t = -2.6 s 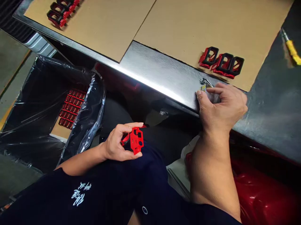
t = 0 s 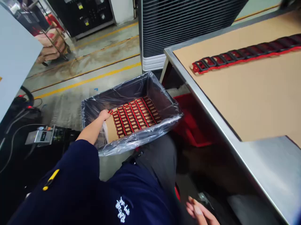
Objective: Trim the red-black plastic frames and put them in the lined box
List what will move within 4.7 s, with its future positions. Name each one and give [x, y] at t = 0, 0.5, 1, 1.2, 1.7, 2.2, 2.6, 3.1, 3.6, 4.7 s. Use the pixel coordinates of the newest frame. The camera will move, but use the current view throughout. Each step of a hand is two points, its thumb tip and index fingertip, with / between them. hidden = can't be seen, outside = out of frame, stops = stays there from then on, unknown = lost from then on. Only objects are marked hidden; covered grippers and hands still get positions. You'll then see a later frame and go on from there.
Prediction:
red-black plastic frame: hidden hidden [126, 116] [173, 169] outside outside outside outside outside outside
left hand: [114, 112]/[112, 111] [115, 110]/[112, 109] [135, 108]/[134, 108] [188, 159]/[181, 151] outside outside outside outside outside outside

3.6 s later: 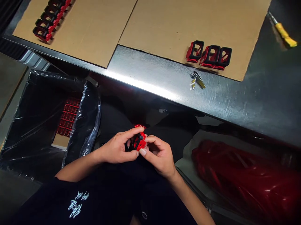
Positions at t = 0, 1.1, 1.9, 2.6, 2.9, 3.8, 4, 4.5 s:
left hand: [137, 152]/[145, 128] [130, 146]/[134, 121] [140, 152]/[142, 126] [136, 150]/[142, 126] [136, 150]/[142, 128] [134, 147]/[135, 126] [134, 147]/[136, 128] [138, 156]/[132, 128]
right hand: [139, 149]/[140, 145] [141, 145]/[137, 148] [140, 146]/[136, 149] [140, 144]/[136, 144] [140, 144]/[136, 142] [148, 137]/[143, 136] [144, 141]/[141, 137] [146, 141]/[144, 140]

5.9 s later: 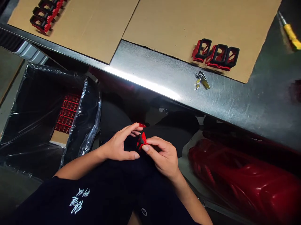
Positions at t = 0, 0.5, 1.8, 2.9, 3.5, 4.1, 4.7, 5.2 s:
red-black plastic frame: [141, 141] [140, 137] [137, 145] [139, 146] [138, 145] [134, 140] [118, 135] [125, 136]
metal nail clipper: [201, 80] [201, 80] [147, 150] [146, 153] [143, 154] [146, 140] [199, 83] [200, 83]
left hand: [139, 158]/[140, 124] [144, 153]/[142, 126] [133, 155]/[141, 126] [135, 155]/[145, 129] [136, 155]/[145, 128] [134, 153]/[137, 127] [118, 152]/[120, 123] [128, 154]/[126, 122]
right hand: [143, 145]/[142, 144] [143, 145]/[139, 145] [153, 153]/[149, 147] [145, 160]/[141, 159] [144, 159]/[139, 158] [151, 146]/[148, 146] [194, 90]/[203, 83] [138, 140]/[135, 138]

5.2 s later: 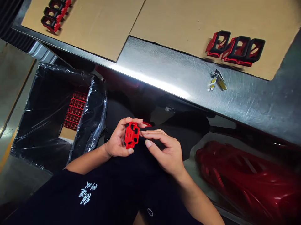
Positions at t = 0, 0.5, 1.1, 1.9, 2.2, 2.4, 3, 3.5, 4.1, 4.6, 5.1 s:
red-black plastic frame: [132, 135] [136, 140] [142, 139] [146, 143] [145, 145] [145, 145] [144, 144] [145, 144] [144, 143] [142, 143] [133, 138]
metal nail clipper: [217, 80] [217, 80] [221, 82] [159, 151] [153, 155] [153, 155] [153, 154] [155, 155] [153, 154] [150, 150] [213, 83]
left hand: [135, 153]/[133, 121] [138, 157]/[136, 127] [140, 153]/[144, 123] [145, 157]/[151, 125] [144, 158]/[149, 127] [144, 158]/[149, 127] [144, 156]/[148, 127] [145, 157]/[150, 127] [143, 160]/[149, 127] [143, 157]/[146, 129] [139, 155]/[129, 128]
right hand: [145, 140]/[142, 138] [144, 145]/[140, 141] [214, 85]/[226, 83] [160, 156]/[156, 156] [156, 160]/[151, 160] [153, 159]/[149, 160] [153, 159]/[149, 158] [153, 160]/[150, 158] [152, 160]/[148, 157] [153, 157]/[147, 155] [209, 89]/[212, 88]

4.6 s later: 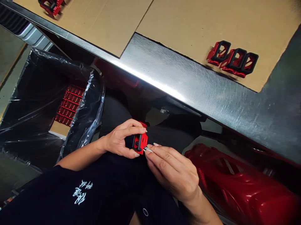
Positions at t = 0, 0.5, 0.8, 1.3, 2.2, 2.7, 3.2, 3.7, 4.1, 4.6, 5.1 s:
red-black plastic frame: [140, 142] [132, 137] [135, 138] [143, 148] [141, 150] [140, 150] [140, 151] stops
metal nail clipper: [149, 149] [210, 89] [214, 87] stops
left hand: [139, 156]/[146, 129] [136, 154]/[129, 126] [139, 153]/[132, 129] [144, 158]/[144, 151] [142, 158]/[142, 151] [142, 159]/[142, 151] [142, 159]/[142, 150] [143, 161]/[143, 151] [141, 163]/[145, 150] stops
right hand: [150, 156]/[145, 154] [206, 95]/[209, 94] [198, 110]/[203, 104] [145, 144]/[140, 144] [144, 147]/[137, 147] [144, 148]/[136, 150] [144, 149]/[136, 150] [144, 150]/[137, 149] [146, 152]/[137, 153] [147, 153]/[139, 155] [146, 152]/[138, 153]

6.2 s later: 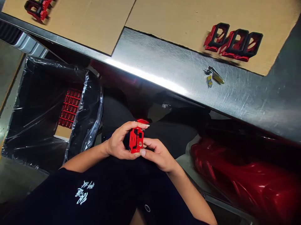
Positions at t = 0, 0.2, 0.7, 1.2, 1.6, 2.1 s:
red-black plastic frame: [136, 140] [135, 137] [135, 136] [136, 136] [137, 137] [139, 133]
right hand: [139, 151]/[132, 150] [140, 152]/[132, 147] [138, 151]/[134, 145] [140, 148]/[134, 146] [139, 146]/[135, 143] [143, 145]/[141, 141]

